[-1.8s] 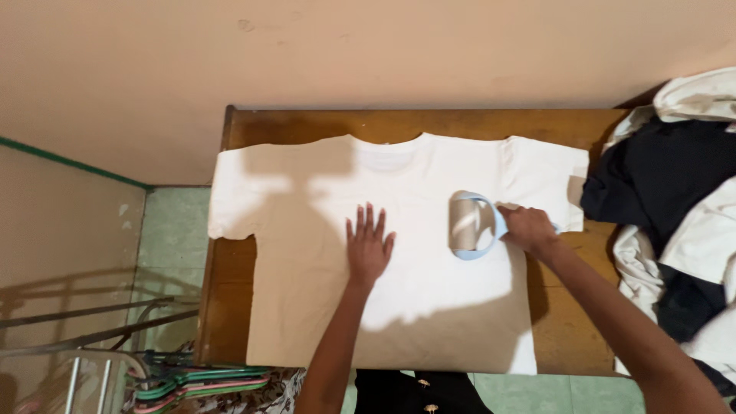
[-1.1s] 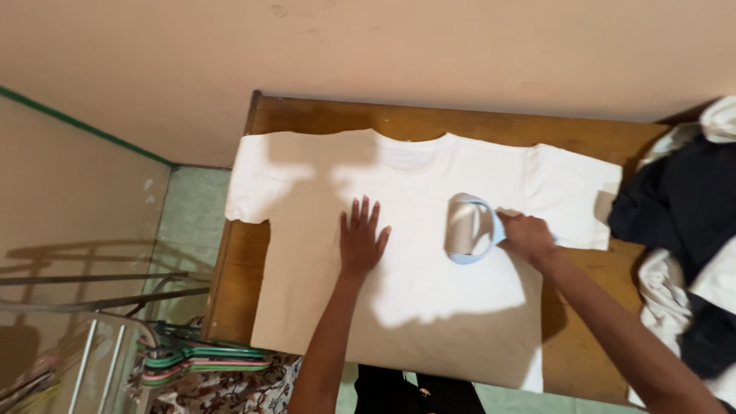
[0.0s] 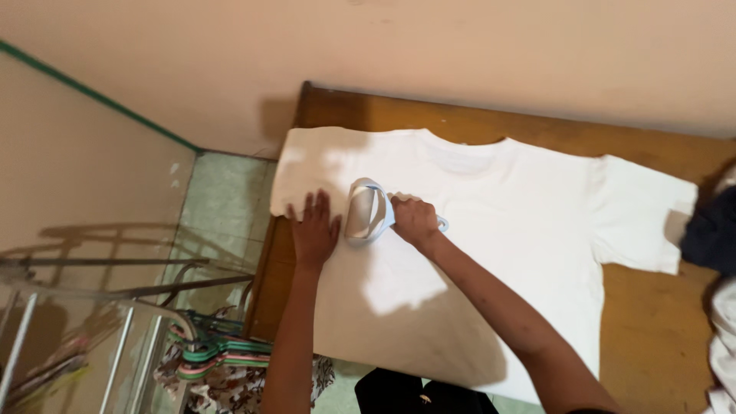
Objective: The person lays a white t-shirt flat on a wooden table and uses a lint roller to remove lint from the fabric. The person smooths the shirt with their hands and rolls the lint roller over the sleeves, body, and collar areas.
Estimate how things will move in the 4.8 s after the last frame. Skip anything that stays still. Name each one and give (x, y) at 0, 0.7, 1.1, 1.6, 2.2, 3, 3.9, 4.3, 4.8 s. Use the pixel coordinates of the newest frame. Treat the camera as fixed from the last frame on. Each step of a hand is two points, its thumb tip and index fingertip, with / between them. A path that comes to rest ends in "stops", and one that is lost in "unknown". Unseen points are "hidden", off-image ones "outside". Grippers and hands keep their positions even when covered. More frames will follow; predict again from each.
light blue lint roller: (374, 212) (541, 249) (592, 262) (580, 247) (540, 258) (554, 187) (498, 205) (511, 204) (614, 222)
white t-shirt: (458, 271) (458, 271) (458, 271) (458, 271) (451, 267) (459, 229) stops
left hand: (339, 217)/(325, 195) (488, 247)/(481, 219) (516, 258)/(510, 228) (420, 241)/(407, 213) (374, 230)/(359, 202) (392, 162)/(379, 138) (467, 192)/(461, 164) stops
right hand: (392, 215)/(397, 208) (563, 260)/(566, 236) (626, 278)/(622, 256) (612, 273)/(616, 249) (554, 277)/(574, 247) (567, 207)/(588, 182) (521, 209)/(520, 183) (530, 206)/(534, 183) (649, 227)/(648, 207)

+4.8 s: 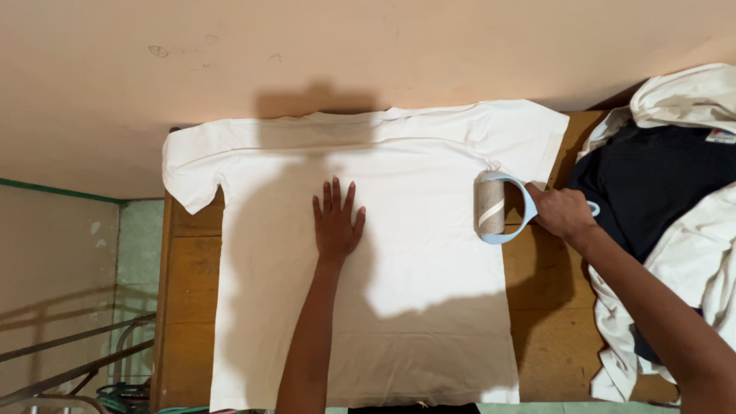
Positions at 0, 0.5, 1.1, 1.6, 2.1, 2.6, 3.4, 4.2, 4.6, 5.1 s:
light blue lint roller: (507, 207) (439, 201) (403, 200) (511, 204) (426, 205) (385, 208) (503, 214) (378, 203) (442, 204) (475, 207)
left hand: (363, 209)/(351, 184) (354, 206)/(350, 183) (355, 205)/(347, 184) (356, 205)/(349, 184) (348, 206)/(343, 184) stops
right hand: (536, 206)/(532, 187) (461, 200)/(457, 180) (428, 201)/(422, 181) (543, 206)/(536, 185) (450, 210)/(443, 184) (411, 206)/(406, 189) (537, 222)/(531, 196) (402, 203)/(400, 189) (462, 213)/(460, 187) (489, 215)/(497, 185)

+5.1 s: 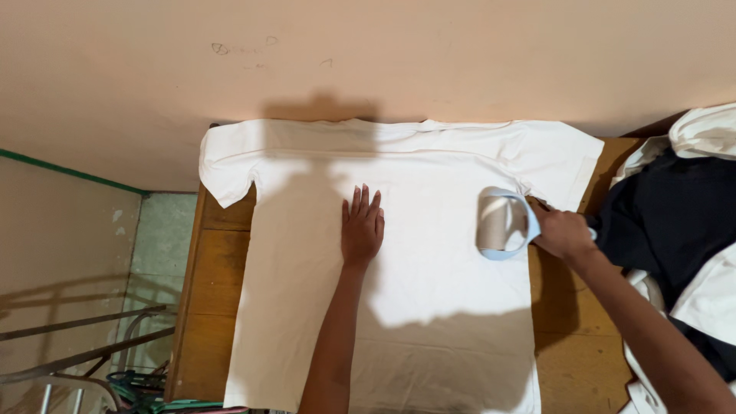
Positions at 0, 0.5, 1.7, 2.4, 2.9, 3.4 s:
light blue lint roller: (508, 223) (416, 213) (520, 225) (412, 213) (530, 227) (500, 222)
right hand: (523, 232)/(532, 203) (437, 218)/(435, 196) (544, 232)/(548, 213) (434, 214)/(434, 197) (555, 232)/(555, 214) (523, 231)/(528, 211)

